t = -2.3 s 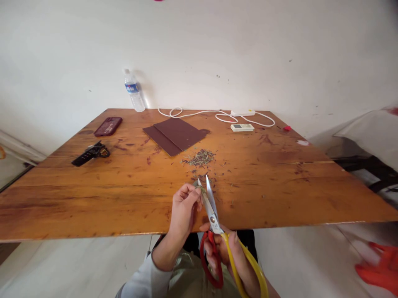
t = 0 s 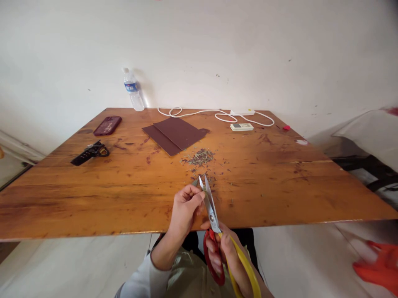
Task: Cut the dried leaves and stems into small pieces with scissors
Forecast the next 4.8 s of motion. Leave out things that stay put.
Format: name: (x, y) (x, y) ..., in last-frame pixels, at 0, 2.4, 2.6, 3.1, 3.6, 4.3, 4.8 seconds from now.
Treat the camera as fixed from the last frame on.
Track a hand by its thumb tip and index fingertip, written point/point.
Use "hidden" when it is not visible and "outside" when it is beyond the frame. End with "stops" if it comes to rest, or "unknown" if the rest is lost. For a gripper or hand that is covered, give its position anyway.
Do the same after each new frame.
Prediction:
left hand: (205, 191)/(199, 200) (201, 188)/(197, 192) (201, 188)/(199, 192) (201, 189)/(199, 196) (204, 193)/(200, 199) (206, 194)/(202, 202) (204, 191)/(202, 199)

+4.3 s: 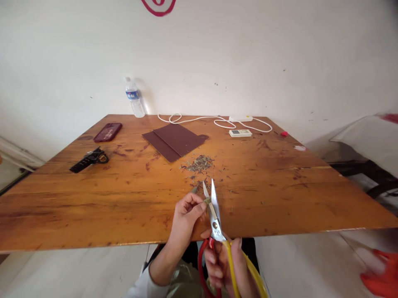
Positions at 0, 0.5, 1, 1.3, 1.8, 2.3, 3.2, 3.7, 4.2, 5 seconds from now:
scissors with red and yellow handles: (216, 232) (218, 233) (223, 231) (229, 226) (226, 219) (223, 207) (222, 205) stops
dried green leaf: (208, 200) (207, 200) (211, 196) (214, 191) (208, 181) (204, 173) (207, 171) (209, 171) (207, 172) (204, 172)
left hand: (206, 203)/(202, 211) (204, 199)/(201, 207) (212, 194)/(206, 200) (215, 187)/(208, 194) (210, 177)/(202, 184) (206, 170)/(200, 176) (204, 167)/(202, 177) (207, 168)/(204, 178) (205, 167)/(203, 176) (203, 168)/(200, 176)
right hand: (237, 237)/(205, 238) (235, 240)/(206, 240) (237, 237)/(211, 238) (241, 235)/(216, 236) (239, 226)/(213, 231) (234, 212)/(212, 220) (239, 213)/(205, 209) (237, 209)/(207, 209) (235, 209)/(209, 214) (229, 210)/(208, 216)

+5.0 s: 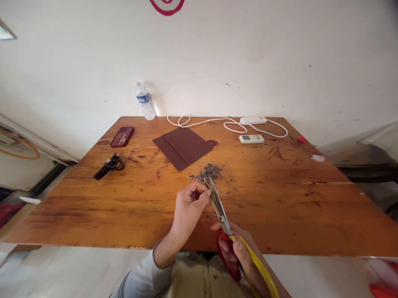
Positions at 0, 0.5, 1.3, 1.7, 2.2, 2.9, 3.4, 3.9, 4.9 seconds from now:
right hand: (234, 238)/(214, 234) (233, 242)/(215, 234) (233, 240)/(214, 234) (234, 240)/(212, 232) (238, 239)/(212, 225) (237, 239)/(213, 230) (236, 241)/(212, 231) (234, 242)/(213, 233) (235, 236)/(210, 223)

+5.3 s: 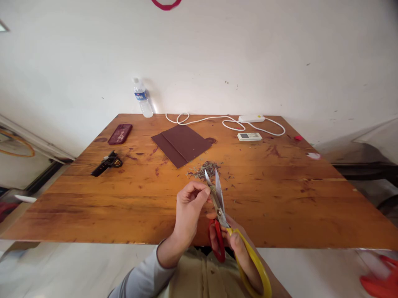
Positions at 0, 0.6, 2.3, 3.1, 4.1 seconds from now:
scissors with red and yellow handles: (223, 219) (223, 221) hidden (234, 245) hidden
dried green leaf: (212, 190) (212, 193) (225, 213) (222, 216) (201, 208)
left hand: (209, 189)/(209, 194) (210, 190)/(209, 195) (224, 211)/(221, 220) (223, 213)/(220, 219) (204, 209)/(201, 216)

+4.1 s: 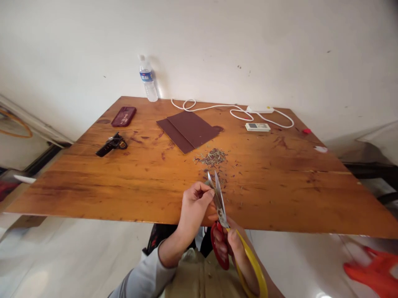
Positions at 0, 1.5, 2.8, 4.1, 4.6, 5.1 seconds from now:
scissors with red and yellow handles: hidden (237, 227) (238, 226) hidden hidden (232, 213)
dried green leaf: (212, 189) (226, 195) (225, 189) (223, 182) (230, 185) (225, 185)
left hand: (215, 191)/(212, 197) (225, 192)/(218, 195) (228, 191)/(224, 193) (220, 179)/(216, 184) (226, 184)/(223, 190) (222, 184)/(219, 189)

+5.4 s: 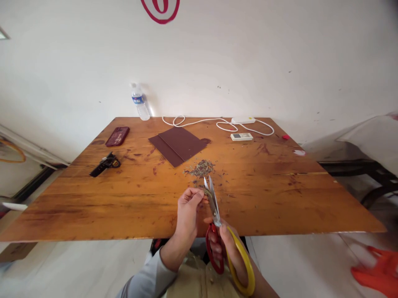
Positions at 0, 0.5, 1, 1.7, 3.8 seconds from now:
right hand: (217, 222)/(205, 224) (223, 223)/(205, 221) (221, 222)/(207, 224) (222, 223)/(208, 227) (224, 227)/(209, 228)

